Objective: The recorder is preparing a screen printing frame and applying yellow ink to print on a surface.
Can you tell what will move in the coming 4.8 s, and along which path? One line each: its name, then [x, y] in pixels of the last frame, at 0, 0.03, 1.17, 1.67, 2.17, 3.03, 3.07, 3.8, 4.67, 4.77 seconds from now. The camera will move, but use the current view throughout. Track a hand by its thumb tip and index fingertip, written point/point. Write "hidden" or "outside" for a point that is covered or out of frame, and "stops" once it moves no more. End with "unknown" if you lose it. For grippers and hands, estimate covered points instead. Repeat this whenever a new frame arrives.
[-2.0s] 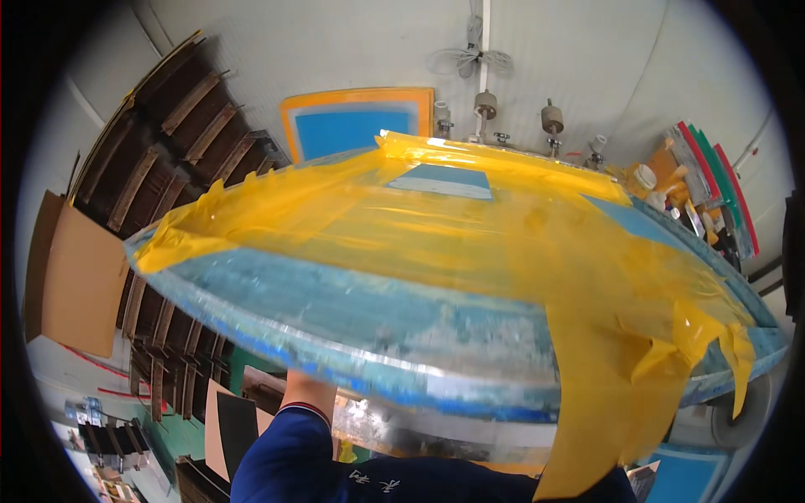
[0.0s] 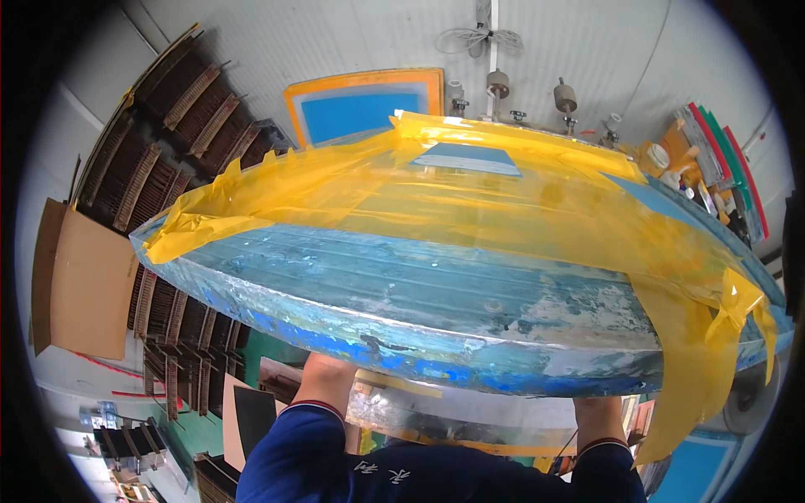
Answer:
wide glossy black panel: [254, 421] [254, 421] [254, 421] [254, 421] [254, 421] [254, 421] [254, 421] [254, 421] [238, 446] [240, 439]
roll of yellow masking tape: hidden hidden hidden hidden hidden [433, 342] [415, 340] [353, 312] [408, 378] [412, 385]
left hand: [359, 262]/[351, 255] [359, 262]/[352, 255] [363, 261]/[355, 252] [380, 254]/[372, 243] [396, 292]/[390, 277] [432, 367]/[436, 360] [421, 366]/[424, 357] [368, 317]/[366, 318] [279, 406]/[267, 390] [269, 408]/[261, 389]
right hand: [595, 318]/[597, 310] [595, 318]/[598, 310] [591, 321]/[597, 312] [544, 279]/[559, 267] [678, 313]/[678, 303] [451, 345]/[441, 324] [435, 346]/[427, 320] [380, 295]/[385, 291] [414, 396]/[409, 385] [417, 400]/[414, 388]

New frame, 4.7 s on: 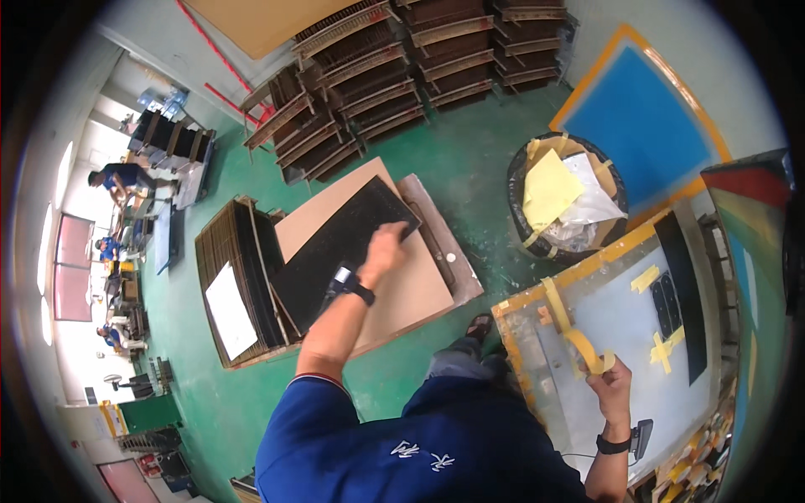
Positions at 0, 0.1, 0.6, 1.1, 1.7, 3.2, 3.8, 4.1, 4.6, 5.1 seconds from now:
wide glossy black panel: [340, 254] [344, 245] [351, 253] [334, 223] [604, 353] [610, 355] [615, 372] [617, 353] stops
roll of yellow masking tape: [596, 363] [594, 372] [587, 396] [620, 379] [650, 432] [632, 461] [631, 484] [631, 458] [623, 448] [631, 440]
left hand: [414, 249]/[417, 224] [394, 238]/[405, 215] [391, 216]/[400, 199] [213, 67]/[211, 87] [554, 184]/[548, 196] [568, 291]/[571, 286] [560, 289]/[568, 272] [572, 278]/[579, 262] [570, 315]/[585, 287] [574, 311]/[585, 285]
right hand: [584, 380]/[590, 369] [584, 385]/[592, 375] [582, 419]/[587, 411] [627, 396]/[624, 387] [650, 440]/[650, 429] [635, 454]/[637, 446] [633, 477]/[633, 469] [633, 451]/[632, 446] [620, 438]/[630, 438] [626, 432]/[635, 430]

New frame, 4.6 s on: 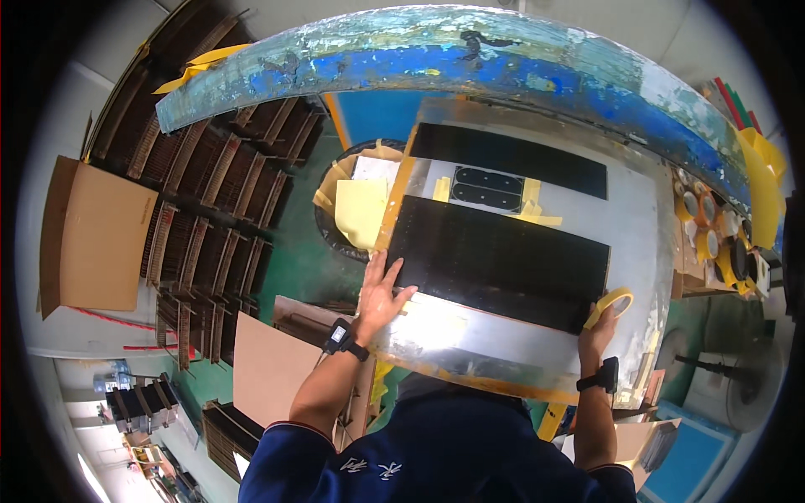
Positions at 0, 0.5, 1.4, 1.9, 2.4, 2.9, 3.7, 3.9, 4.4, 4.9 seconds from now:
roll of yellow masking tape: [610, 308] [608, 296] [554, 288] [422, 295] [390, 322] [386, 305] [340, 310] [344, 306] [351, 302] [348, 291]
left hand: [413, 289]/[399, 260] [411, 284]/[398, 259] [429, 288]/[425, 266] [427, 337]/[418, 309] [386, 329]/[389, 333] [392, 305]/[395, 295] [354, 313]/[355, 309] [359, 309]/[360, 307] [362, 306]/[363, 302] [361, 308]/[348, 279]
right hand: [596, 306]/[607, 294] [593, 297]/[602, 284] [543, 310]/[544, 299] [426, 317]/[422, 315] [408, 317]/[400, 310] [403, 294]/[401, 285] [408, 208]/[415, 193] [410, 210]/[417, 196] [406, 214]/[406, 190] [386, 290]/[380, 259]

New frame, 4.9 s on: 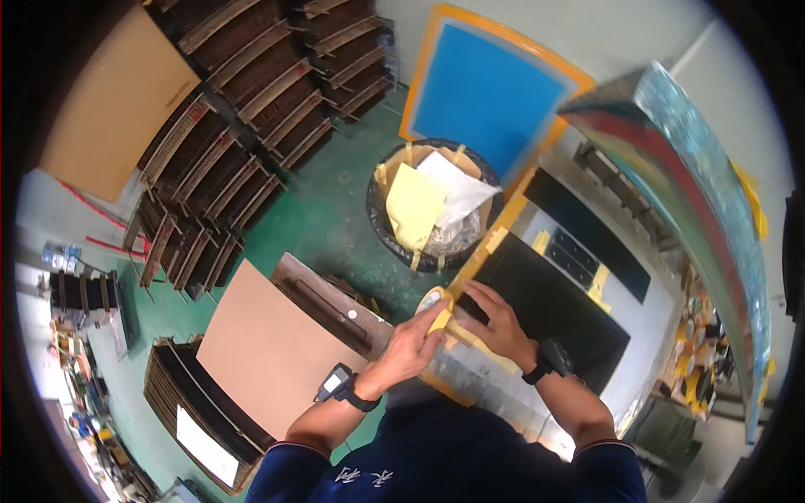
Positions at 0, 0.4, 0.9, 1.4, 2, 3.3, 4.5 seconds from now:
roll of yellow masking tape: [435, 309] [517, 345] [553, 384] [549, 386] [560, 371] hidden [505, 322]
left hand: [441, 331]/[443, 298] [509, 357]/[518, 328] [554, 402]/[554, 400] [550, 404]/[550, 400] [552, 391]/[570, 371] [498, 383]/[492, 385] [507, 342]/[500, 298]
right hand: [467, 318]/[472, 285] [534, 351]/[537, 345] [613, 364]/[617, 358] [605, 362]/[616, 350] [590, 384]/[608, 366] [646, 288]/[645, 288] [519, 330]/[520, 311]

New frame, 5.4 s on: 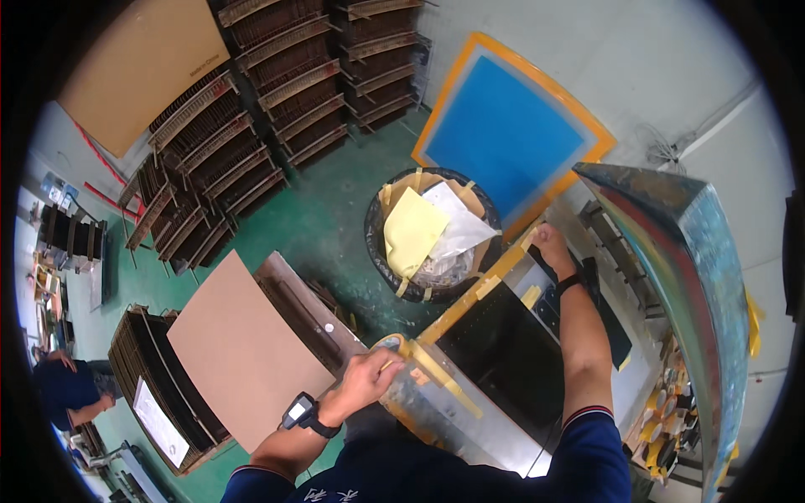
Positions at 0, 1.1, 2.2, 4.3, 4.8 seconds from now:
roll of yellow masking tape: [390, 350] [427, 404] hidden hidden hidden
left hand: [401, 366]/[399, 363] [430, 410]/[440, 394] [494, 462]/[501, 449] [322, 478]/[318, 469] [334, 481]/[330, 472]
right hand: [529, 237]/[539, 237] [443, 418]/[437, 400] [621, 426]/[632, 419] [497, 400]/[487, 379] [538, 375]/[535, 362]

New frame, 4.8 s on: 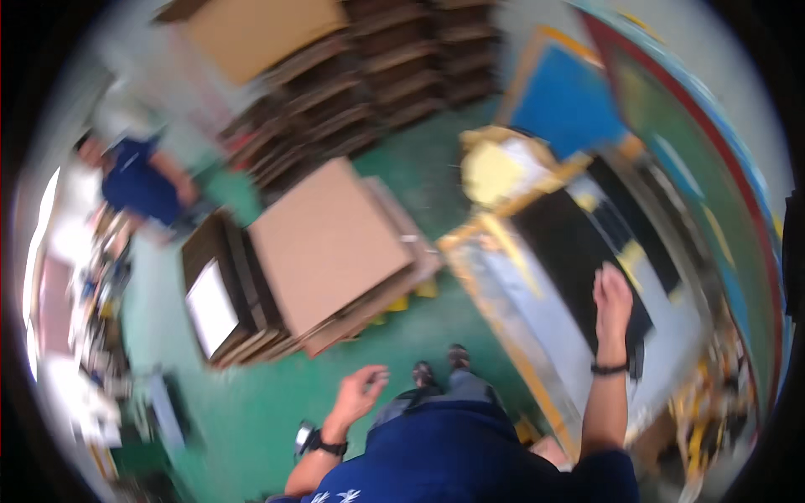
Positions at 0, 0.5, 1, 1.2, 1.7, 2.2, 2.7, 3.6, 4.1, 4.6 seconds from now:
left hand: [382, 381]/[381, 369] [338, 415]/[335, 404] [268, 444]/[264, 438] [250, 447]/[248, 442] [197, 435]/[196, 432] [162, 382]/[162, 379] [177, 403]/[177, 406] [139, 320]/[140, 320] [127, 277]/[129, 278] [128, 253]/[129, 254]
right hand: [611, 275]/[608, 266] [410, 334]/[411, 331] [276, 409]/[279, 405] [240, 412]/[244, 409] [184, 394]/[189, 392] [199, 328]/[202, 328] [151, 314]/[153, 313] [155, 259]/[155, 258] [143, 241]/[143, 242] [139, 209]/[141, 209]

